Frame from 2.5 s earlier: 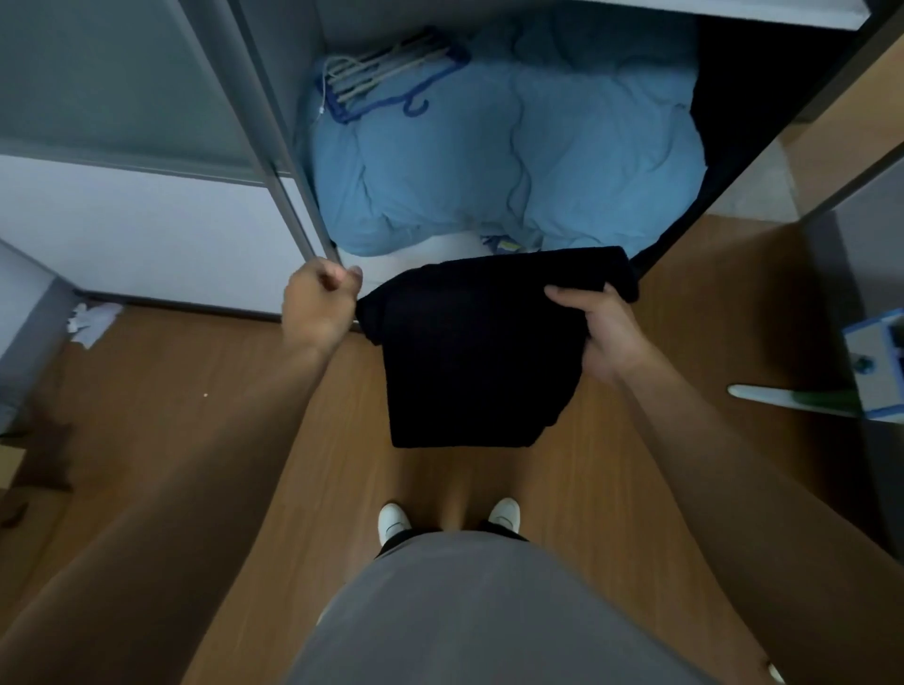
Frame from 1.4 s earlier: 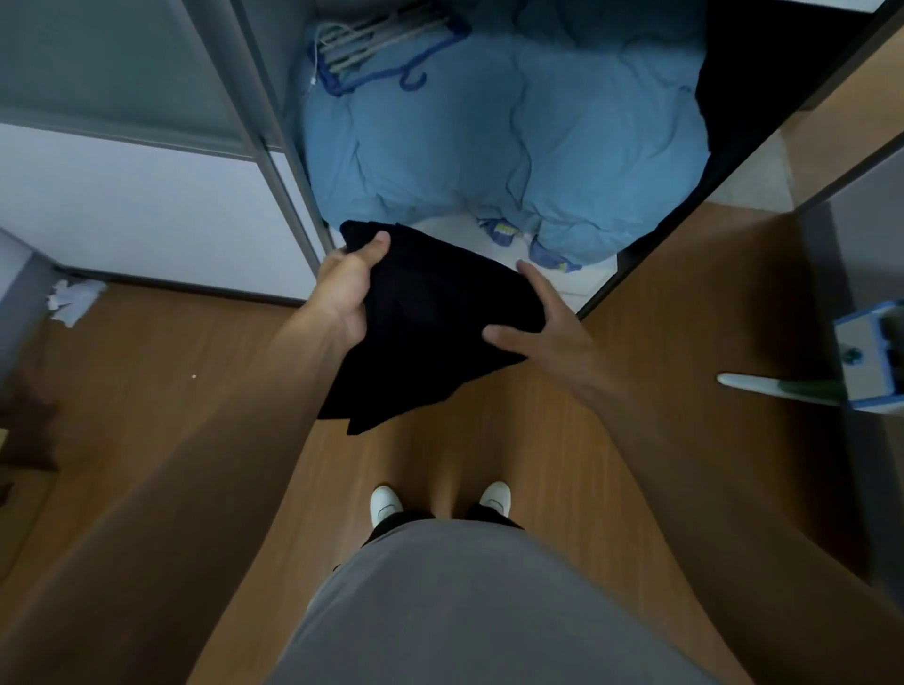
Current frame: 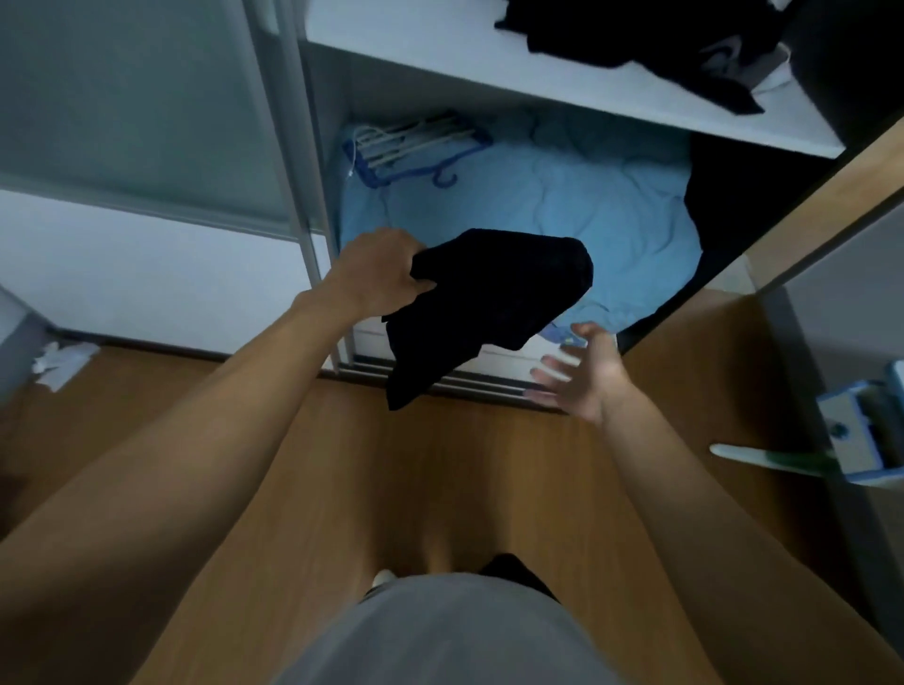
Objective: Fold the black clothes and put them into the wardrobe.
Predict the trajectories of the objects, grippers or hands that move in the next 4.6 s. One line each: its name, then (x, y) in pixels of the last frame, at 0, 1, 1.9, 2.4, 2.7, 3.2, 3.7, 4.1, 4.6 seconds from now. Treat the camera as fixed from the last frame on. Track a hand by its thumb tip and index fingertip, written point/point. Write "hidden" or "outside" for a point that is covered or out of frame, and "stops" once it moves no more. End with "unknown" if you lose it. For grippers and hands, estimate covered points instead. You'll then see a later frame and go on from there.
plain black trousers: (483, 297) outside outside outside stops
black trousers with white waistband lining: hidden outside outside outside outside outside (565, 41) (637, 142) (663, 171)
left hand: (433, 282)/(416, 288) (393, 6)/outside outside outside outside outside (567, 7)/(572, 43) (615, 95)/(608, 105) (664, 121)/(651, 111)
right hand: (564, 329)/(542, 345) (459, 4)/(458, 3) outside outside outside outside (618, 12)/outside (649, 224)/(640, 204) (756, 114)/(697, 132)

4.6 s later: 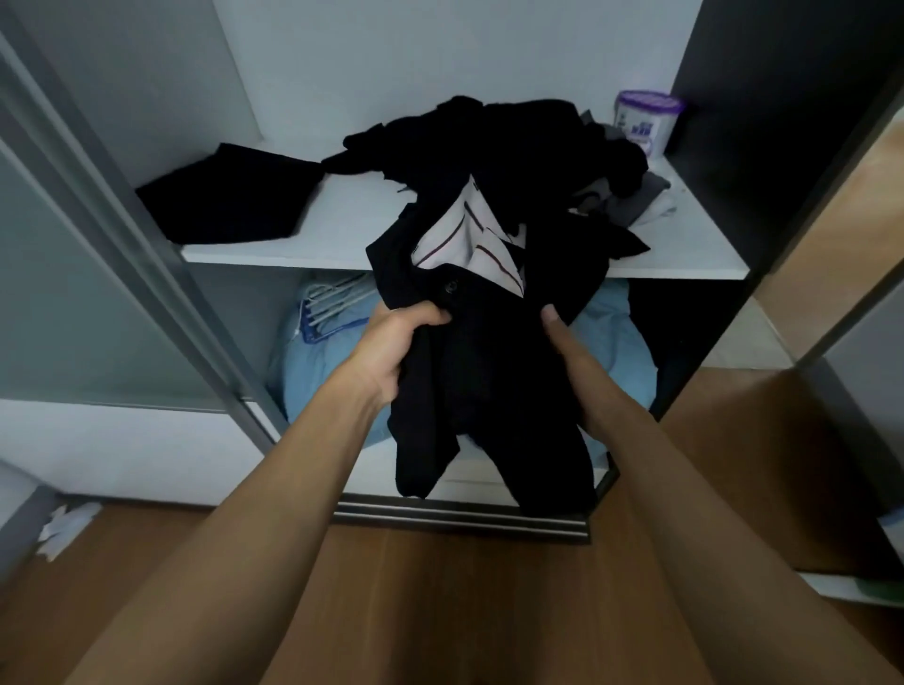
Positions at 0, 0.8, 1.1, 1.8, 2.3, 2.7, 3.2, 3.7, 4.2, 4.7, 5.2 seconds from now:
black trousers with white waistband lining: (480, 360) (341, 453) (337, 486) (346, 471) (334, 416) (325, 434) (380, 471) (419, 478) (386, 466) (354, 443) (393, 452)
left hand: (448, 323)/(450, 305) (336, 388)/(336, 381) (317, 404)/(311, 316) (372, 342)/(365, 306) (355, 336)/(351, 312) (326, 352)/(280, 349) (359, 404)/(378, 329) (403, 416)/(397, 401) (371, 376)/(392, 360) (328, 367)/(333, 364) (353, 395)/(359, 372)
right hand: (533, 311)/(505, 318) (365, 423)/(370, 413) (382, 406)/(377, 403) (447, 371)/(458, 348) (401, 339)/(413, 348) (396, 365)/(405, 370) (368, 360)/(370, 354) (415, 383)/(415, 381) (441, 406)/(441, 388) (398, 443)/(410, 417) (397, 382)/(402, 346)

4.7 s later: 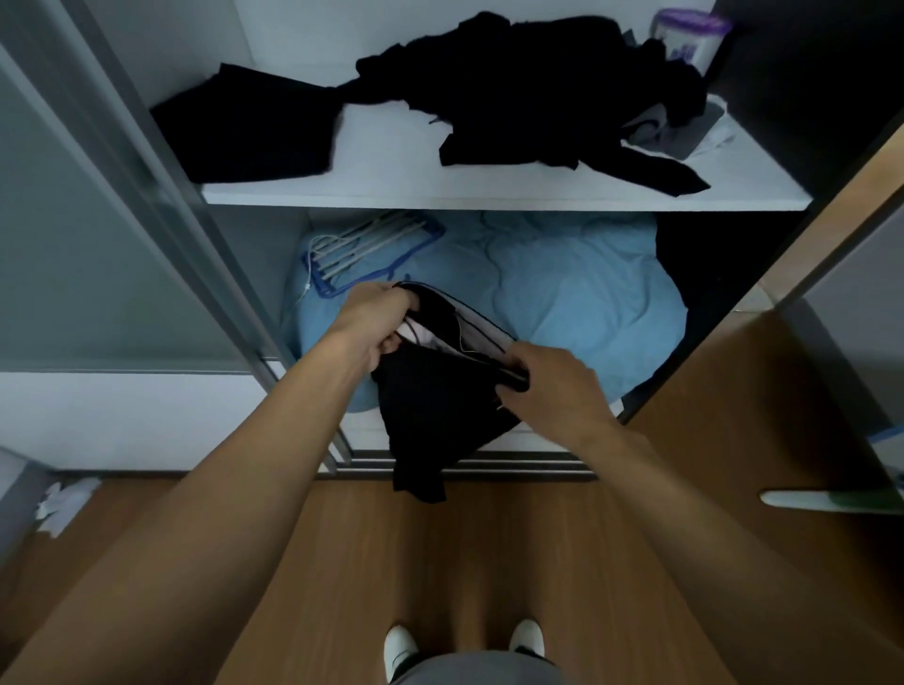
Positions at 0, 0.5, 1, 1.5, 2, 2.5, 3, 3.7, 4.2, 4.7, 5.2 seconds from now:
black trousers with white waistband lining: (441, 388) (491, 394) (528, 411) (507, 427) (493, 445) (513, 471) (496, 444) (451, 479) (464, 469) (446, 483) (453, 451)
left hand: (410, 311)/(418, 306) (445, 338)/(439, 315) (488, 334)/(494, 330) (461, 358)/(469, 366) (400, 328)/(447, 345) (457, 369)/(473, 384) (452, 382)/(453, 388) (392, 378)/(425, 394) (402, 401)/(410, 408) (390, 396)/(393, 410) (398, 385)/(383, 373)
right hand: (494, 385)/(500, 359) (511, 318)/(520, 279) (580, 314)/(567, 328) (564, 347)/(548, 352) (562, 385)/(547, 378) (577, 399)/(556, 397) (578, 390)/(546, 393) (517, 430)/(501, 426) (502, 412)/(485, 408) (501, 441)/(500, 441) (521, 437)/(519, 410)

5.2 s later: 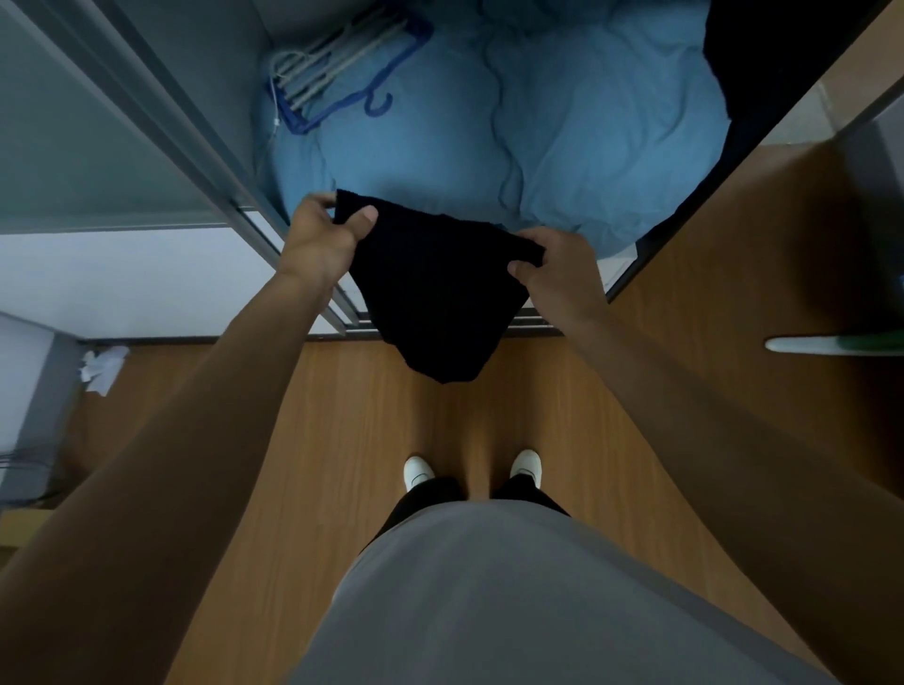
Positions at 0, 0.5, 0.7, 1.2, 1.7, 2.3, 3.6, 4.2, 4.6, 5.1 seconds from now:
black trousers with white waistband lining: (438, 282) (467, 283) (470, 280) (513, 240) (452, 256) (451, 324) (424, 325) (456, 282) (364, 188) outside
left hand: (370, 208)/(354, 198) (408, 243)/(401, 214) (388, 231)/(382, 214) (454, 192)/(457, 175) (420, 181)/(418, 169) (294, 203)/(349, 219) (397, 290)/(403, 273) (403, 234)/(405, 269) (335, 171)/(354, 177) outside
right hand: (512, 264)/(512, 235) (546, 220)/(547, 212) (550, 207)/(555, 205) (606, 137)/(611, 122) (511, 262)/(502, 241) (492, 264)/(466, 268) (471, 276)/(497, 236) (457, 253)/(460, 267) (390, 203)/(379, 187) outside/(320, 25)

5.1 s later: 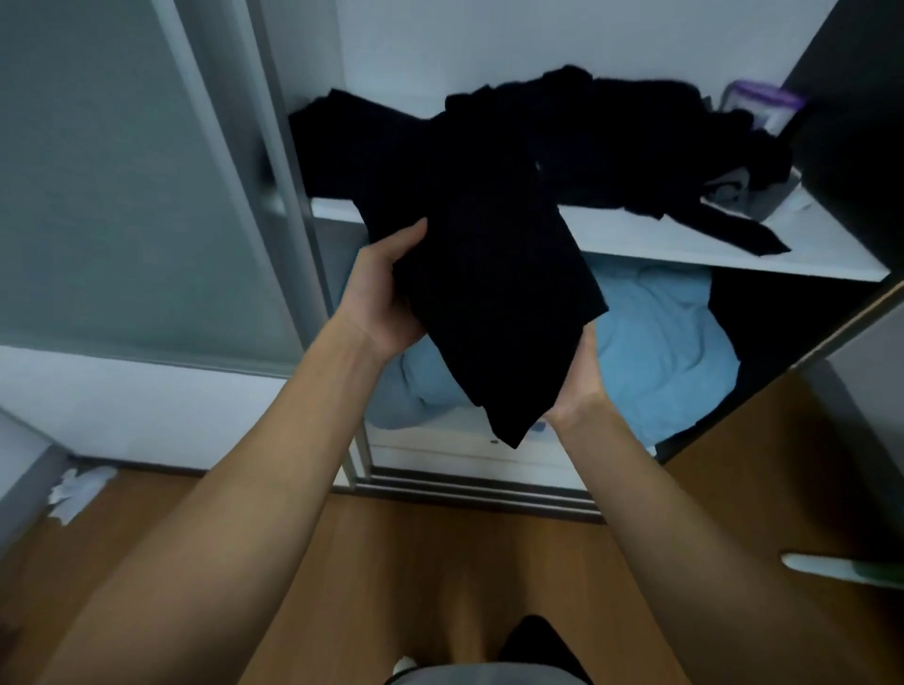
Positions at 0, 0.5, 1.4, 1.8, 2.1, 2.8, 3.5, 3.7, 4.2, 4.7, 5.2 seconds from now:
black trousers with white waistband lining: (487, 268) (443, 84) (365, 145) (353, 150) (360, 136) (349, 143) (353, 153) stops
black long-sleeved shirt: (621, 141) (621, 141) (621, 141) (621, 141) (621, 141) (621, 141) (621, 141) (690, 72) (775, 62) (672, 102) (644, 213)
left hand: (434, 232)/(461, 227) (376, 58)/(391, 59) (352, 128)/(295, 84) (356, 176)/(361, 112) (354, 91)/(364, 86) (387, 135)/(372, 111) (602, 153)/(598, 153) (614, 141)/(613, 159) (646, 96)/(657, 95) (591, 274)/(598, 282) (587, 289)/(601, 271)
right hand: (570, 293)/(518, 302) (517, 59)/(485, 58) (382, 89)/(380, 91) (399, 92)/(408, 113) (410, 74)/(405, 72) (424, 119)/(413, 110) (627, 154)/(644, 151) (638, 155)/(647, 156) (658, 184)/(663, 191) (628, 156)/(612, 163) (663, 329)/(641, 317)

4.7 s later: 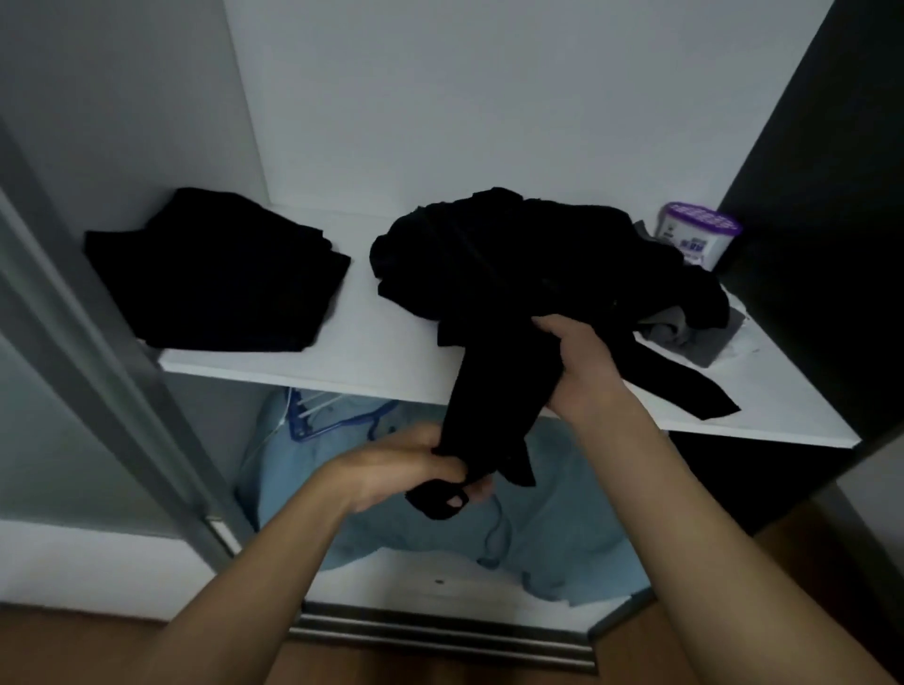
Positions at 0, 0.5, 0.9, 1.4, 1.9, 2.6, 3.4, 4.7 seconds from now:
black long-sleeved shirt: (501, 325) (433, 526) (449, 577) outside outside outside outside outside
left hand: (472, 476)/(489, 479) (474, 489)/(491, 464) (475, 583)/(497, 560) (457, 527)/(483, 521) outside outside (465, 635)/(443, 641) (449, 621)/(421, 660)
right hand: (520, 321)/(507, 322) (561, 573)/(540, 538) (597, 408)/(541, 430) outside outside outside/(561, 661) (585, 669)/(582, 648) (661, 669)/outside

